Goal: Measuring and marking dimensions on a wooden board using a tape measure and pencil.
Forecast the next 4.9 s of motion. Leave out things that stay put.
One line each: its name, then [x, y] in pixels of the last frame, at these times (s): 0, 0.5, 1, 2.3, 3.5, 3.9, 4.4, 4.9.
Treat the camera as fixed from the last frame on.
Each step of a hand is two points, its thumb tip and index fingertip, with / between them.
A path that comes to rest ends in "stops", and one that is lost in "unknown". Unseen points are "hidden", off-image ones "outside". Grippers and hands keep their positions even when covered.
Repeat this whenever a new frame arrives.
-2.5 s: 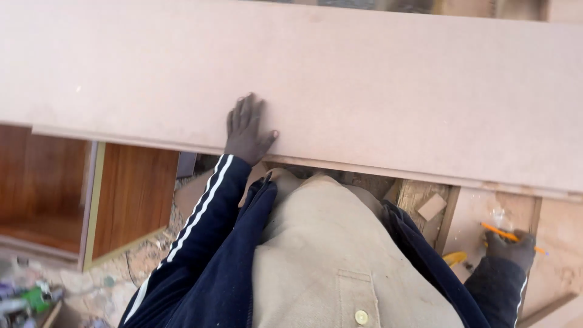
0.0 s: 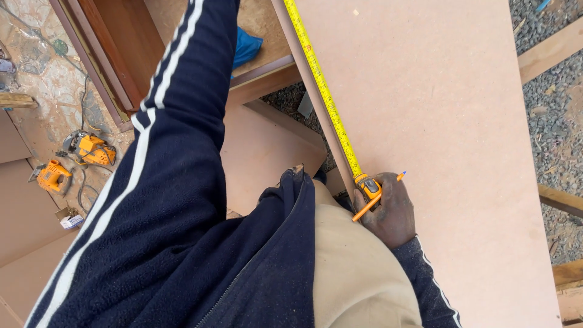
orange pen: [377, 199] [379, 198] [385, 106] [341, 64] stops
right hand: [354, 193]/[375, 181] [353, 198]/[378, 183] [368, 82]/[347, 84] [314, 55]/[317, 56] stops

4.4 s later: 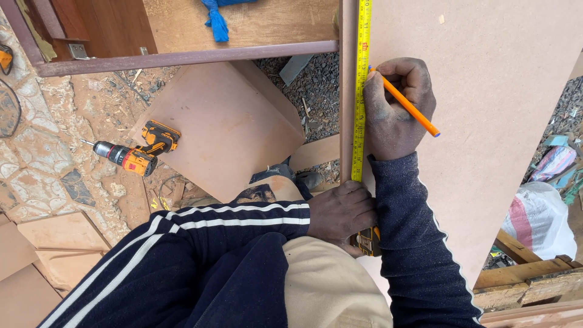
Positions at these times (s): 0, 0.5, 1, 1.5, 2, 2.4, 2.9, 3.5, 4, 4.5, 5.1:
orange and black tape measure: [368, 241] [366, 240] [419, 234] [498, 225] [530, 178] [531, 181] [526, 177] [537, 180] [547, 179] [539, 67] [533, 48]
orange pen: [405, 102] [407, 101] [455, 253] [502, 255] [522, 208] [523, 211] [523, 207] outside outside outside outside
left hand: [373, 254]/[372, 219] [371, 249]/[368, 220] [412, 247]/[435, 208] [474, 216]/[524, 175] [520, 126]/[579, 57] [521, 130]/[578, 80] [484, 178]/[545, 148] [494, 173]/[503, 162] [498, 172]/[499, 161] [499, 166]/[490, 164] [492, 168]/[488, 167]
right hand: [377, 73]/[381, 77] [378, 72]/[382, 77] [443, 233]/[437, 200] [486, 228]/[507, 226] [518, 188]/[541, 180] [518, 189]/[530, 178] [506, 185]/[535, 183] outside outside outside outside

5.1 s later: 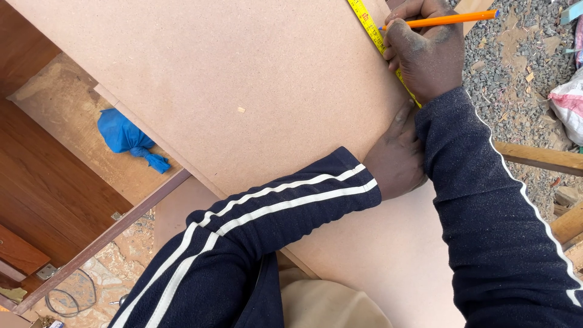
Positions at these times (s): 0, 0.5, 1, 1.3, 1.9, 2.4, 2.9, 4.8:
orange and black tape measure: [377, 41] [376, 40] [486, 140] [487, 139] [454, 147] [459, 192] outside outside
orange pen: [441, 20] [439, 20] [439, 21] [439, 20] [491, 143] [453, 198] outside hidden
long pale MDF board: [401, 251] [401, 251] [401, 251] [401, 251] [401, 251] [401, 251] [401, 251] outside
left hand: [423, 161]/[422, 159] [435, 160]/[440, 146] [437, 162]/[428, 151] [436, 158]/[427, 151] [427, 146]/[450, 119] [457, 171]/[474, 140] [478, 317]/[475, 312] outside
right hand: [394, 28]/[389, 27] [393, 24]/[390, 26] [393, 23]/[391, 23] [391, 24]/[388, 24] [457, 125]/[460, 119] [437, 185]/[480, 183] outside outside

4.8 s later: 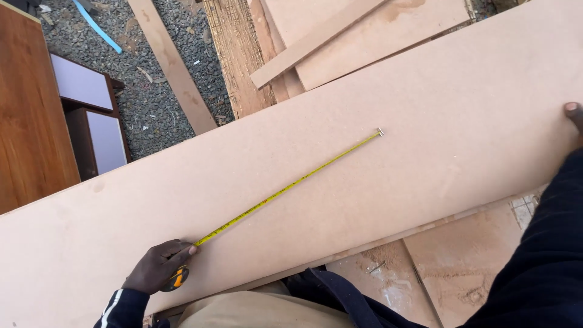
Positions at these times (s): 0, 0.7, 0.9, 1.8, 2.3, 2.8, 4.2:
orange and black tape measure: [177, 278] [177, 326] outside outside [180, 317] [186, 315] [188, 318]
orange pen: hidden [440, 242] [416, 253] [403, 277] [379, 297] [290, 296] [283, 290]
long pale MDF board: [255, 196] [102, 313] stops
left hand: [192, 249]/[194, 258] [212, 284]/[202, 299] [197, 297]/[180, 316] [202, 276]/[175, 300] [207, 274]/[179, 297] [210, 272]/[185, 293] [210, 274]/[190, 295]
right hand: [559, 105]/[556, 112] [425, 225]/[426, 221] [393, 233]/[400, 231] [399, 253]/[401, 258] [356, 266]/[357, 255] [269, 285]/[273, 281] [266, 281]/[263, 279]

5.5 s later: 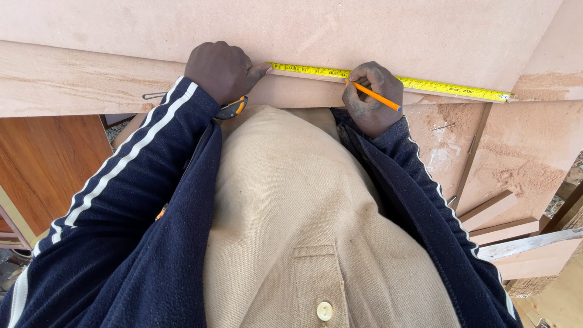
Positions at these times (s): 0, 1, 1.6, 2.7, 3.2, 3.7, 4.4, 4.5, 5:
orange and black tape measure: [232, 108] [219, 98] outside outside outside outside outside outside outside
orange pen: [374, 96] [400, 87] outside outside outside outside outside outside outside
left hand: [270, 64]/[237, 81] [271, 69]/[241, 78] outside outside outside outside outside outside outside
right hand: [352, 86]/[353, 81] [377, 66]/[382, 68] outside outside outside outside outside outside outside

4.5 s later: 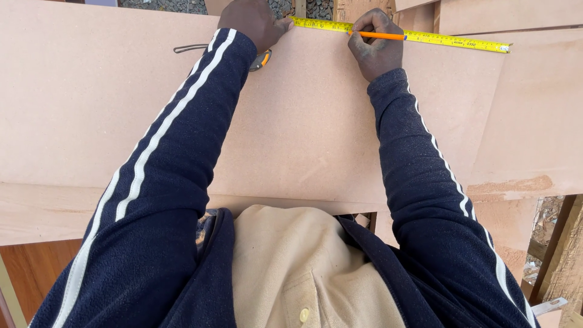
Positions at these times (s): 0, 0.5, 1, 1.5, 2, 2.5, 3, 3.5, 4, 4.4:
orange and black tape measure: [261, 60] [261, 61] [262, 61] [262, 61] [262, 62] [261, 62] [261, 61] [261, 59] [263, 57] [255, 104]
orange pen: [379, 36] [390, 35] [392, 37] [391, 37] [392, 36] [392, 36] [392, 36] [392, 32] [395, 31] [380, 121]
left hand: [292, 20]/[265, 22] [292, 21]/[265, 23] [292, 21]/[269, 23] [292, 22]/[269, 24] [292, 21]/[266, 24] [293, 19]/[261, 24] [291, 17]/[259, 38] [292, 16]/[260, 32] [295, 15]/[264, 30] [287, 101]/[266, 81]
right hand: [353, 33]/[355, 34] [364, 33]/[367, 33] [364, 32]/[366, 33] [364, 33]/[366, 34] [364, 35]/[365, 35] [362, 33]/[366, 36] [365, 33]/[367, 36] [366, 34]/[368, 35] [368, 33]/[371, 33] [350, 115]/[354, 109]

